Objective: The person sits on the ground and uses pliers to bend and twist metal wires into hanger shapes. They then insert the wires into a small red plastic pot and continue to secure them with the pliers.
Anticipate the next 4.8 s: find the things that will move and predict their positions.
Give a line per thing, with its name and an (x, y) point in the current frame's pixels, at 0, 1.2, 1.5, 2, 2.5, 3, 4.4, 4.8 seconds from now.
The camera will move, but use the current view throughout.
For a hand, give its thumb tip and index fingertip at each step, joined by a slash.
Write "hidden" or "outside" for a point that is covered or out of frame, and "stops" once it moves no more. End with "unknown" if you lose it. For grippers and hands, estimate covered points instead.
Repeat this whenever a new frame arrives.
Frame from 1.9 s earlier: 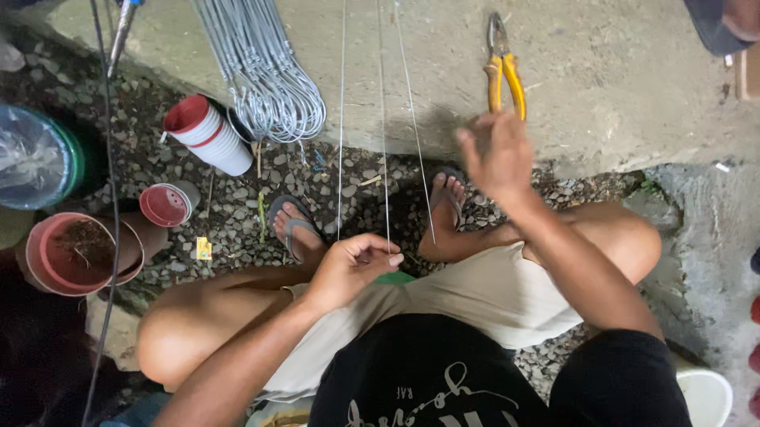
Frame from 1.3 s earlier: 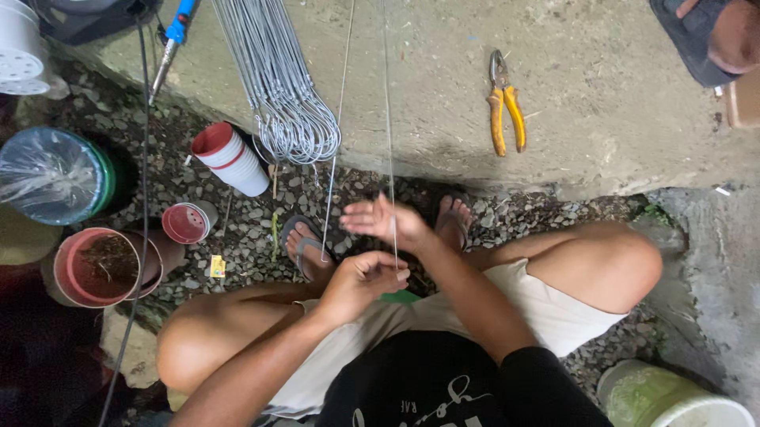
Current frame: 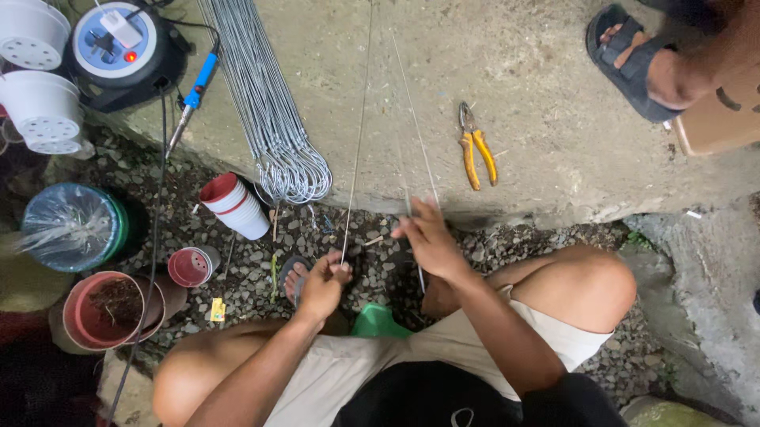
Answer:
yellow-handled pliers: (474, 144) (490, 153) (476, 271) (456, 311) (455, 315) (456, 319) (448, 314) (458, 279)
three-strand wire hanger: (392, 130) (397, 206) (392, 211) (393, 214) (392, 214) (392, 213) (392, 213) (386, 176)
left hand: (351, 258)/(347, 245) (405, 280)/(415, 274) (399, 280)/(408, 272) (400, 288)/(407, 277) (400, 289)/(407, 279) (400, 289)/(407, 279) (403, 298)/(411, 303) (401, 281)/(408, 288)
right hand: (400, 215)/(391, 230) (477, 158)/(495, 159) (482, 284)/(480, 277) (476, 320)/(462, 312) (471, 323)/(461, 316) (471, 329)/(462, 319) (466, 290)/(457, 273) (471, 260)/(442, 235)

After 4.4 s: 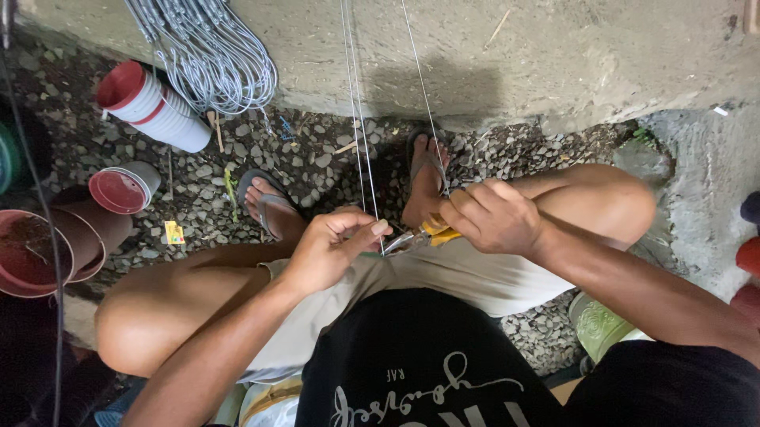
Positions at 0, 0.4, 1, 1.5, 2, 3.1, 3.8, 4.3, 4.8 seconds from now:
yellow-handled pliers: (430, 234) (442, 193) outside (494, 33) stops
three-strand wire hanger: (362, 119) (352, 62) outside outside outside outside (379, 82) (379, 126) (374, 145)
small red plastic pot: (120, 85) (120, 85) (120, 85) (120, 85) (101, 61) (95, 82) (323, 175) (357, 222) (369, 268)
left hand: (379, 229)/(388, 232) (376, 206)/(385, 212) (380, 208)/(382, 188) (272, 210)/(276, 186) (49, 45)/(45, 70) (49, 93)/(14, 78) (326, 252)/(314, 215) (344, 261)/(339, 251) (360, 275)/(358, 265)
right hand: (454, 218)/(444, 199) (461, 179)/(427, 150) (430, 45)/(445, 15) (351, 169)/(343, 169) (358, 168)/(353, 168) (362, 171)/(358, 173) (383, 199)/(379, 198) (375, 216)/(383, 217) (370, 238)/(383, 227)

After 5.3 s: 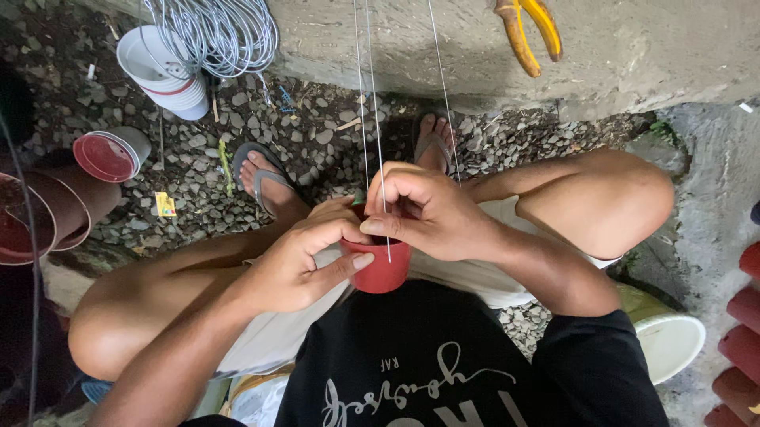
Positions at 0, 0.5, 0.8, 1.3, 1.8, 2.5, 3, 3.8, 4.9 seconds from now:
left hand: (367, 264)/(364, 252) (370, 264)/(367, 250) (373, 273)/(376, 245) (381, 270)/(384, 251) (381, 272)/(387, 260) (380, 269)/(387, 258) (381, 275)/(385, 264) (383, 280)/(383, 260) (377, 257)/(364, 252)
right hand: (367, 226)/(388, 217) (367, 225)/(386, 217) (367, 223)/(384, 216) (384, 246)/(390, 237) (390, 247)/(395, 249) (388, 243)/(394, 246) (388, 243)/(394, 247) (383, 256)/(391, 254) (439, 99)/(464, 73)

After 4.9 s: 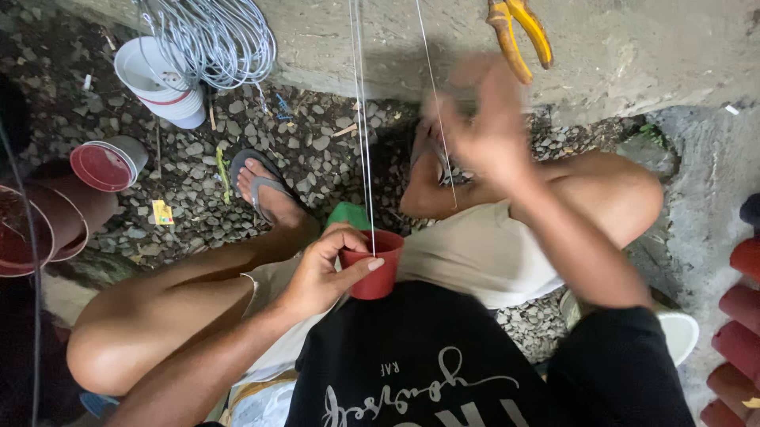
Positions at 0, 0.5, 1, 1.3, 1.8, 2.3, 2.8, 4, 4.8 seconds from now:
yellow-handled pliers: (514, 20) (502, 16) (530, 39) (455, 197) (420, 229) (417, 239) stops
left hand: (377, 264)/(364, 259) (374, 268)/(361, 260) (370, 263)/(358, 258) (371, 263)/(359, 258) (366, 266)/(370, 238) (373, 251)/(377, 247) stops
right hand: (435, 110)/(460, 84) (477, 24)/outside (532, 52)/(546, 30) (466, 210)/(461, 202) (438, 251)/(423, 242) (433, 257)/(429, 252) (432, 268)/(425, 254) (431, 266)/(424, 254) (435, 261)/(427, 249)

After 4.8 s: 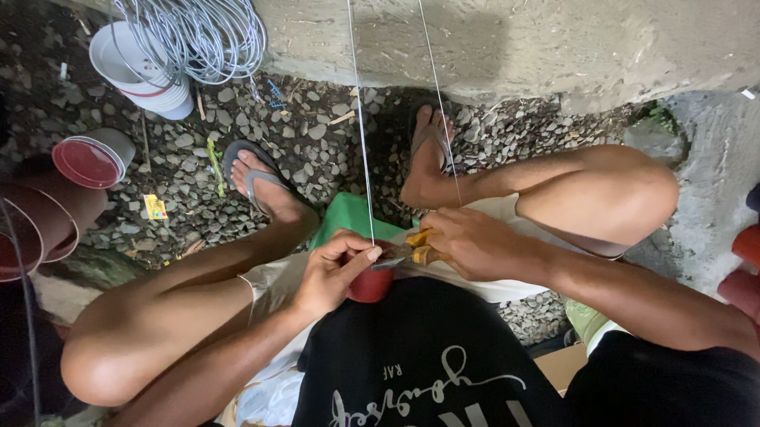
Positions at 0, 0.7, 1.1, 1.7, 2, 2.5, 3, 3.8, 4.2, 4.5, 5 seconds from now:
right hand: (437, 261)/(429, 248) (429, 271)/(426, 261) (432, 270)/(425, 257) (429, 274)/(419, 260) (425, 275)/(415, 261) (423, 275)/(422, 262) (428, 277)/(427, 261) (429, 274)/(427, 261) (430, 272)/(427, 258) (423, 273)/(422, 259) (424, 277)/(419, 265)

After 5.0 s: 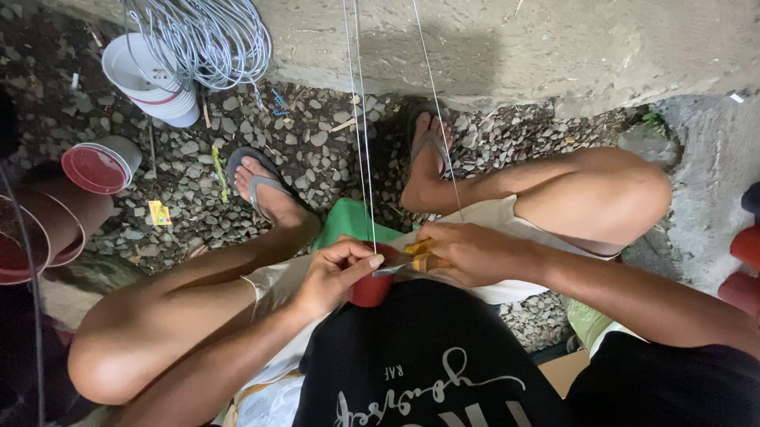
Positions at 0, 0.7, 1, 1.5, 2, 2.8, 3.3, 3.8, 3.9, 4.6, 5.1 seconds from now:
yellow-handled pliers: (419, 256) (423, 251) (496, 100) (522, 79) stops
three-strand wire hanger: (365, 122) (363, 121) (359, 119) (353, 119) (344, 134) (366, 137) (372, 154) (371, 153) (369, 155) (367, 155) (375, 153)
small red plastic pot: (369, 281) (371, 283) (371, 273) (371, 277) (365, 295) (378, 261) (374, 274) (375, 285) stops
left hand: (376, 261)/(378, 263) (377, 266)/(379, 262) (378, 278)/(374, 274) (370, 282)/(366, 276) (342, 269)/(346, 267) (386, 288)/(376, 243) (360, 274)/(353, 270) (361, 281)/(361, 269) (363, 282)/(362, 271) (367, 284)/(365, 272) (372, 289)/(360, 284)
right hand: (424, 276)/(419, 264) (433, 266)/(424, 251) (474, 122)/(491, 112) (448, 154)/(485, 117) (402, 255)/(397, 247) (378, 255)/(391, 238) (394, 260)/(396, 258) (384, 268)/(385, 264) (379, 270)/(379, 264) (378, 268)/(377, 264) (384, 269)/(394, 262)

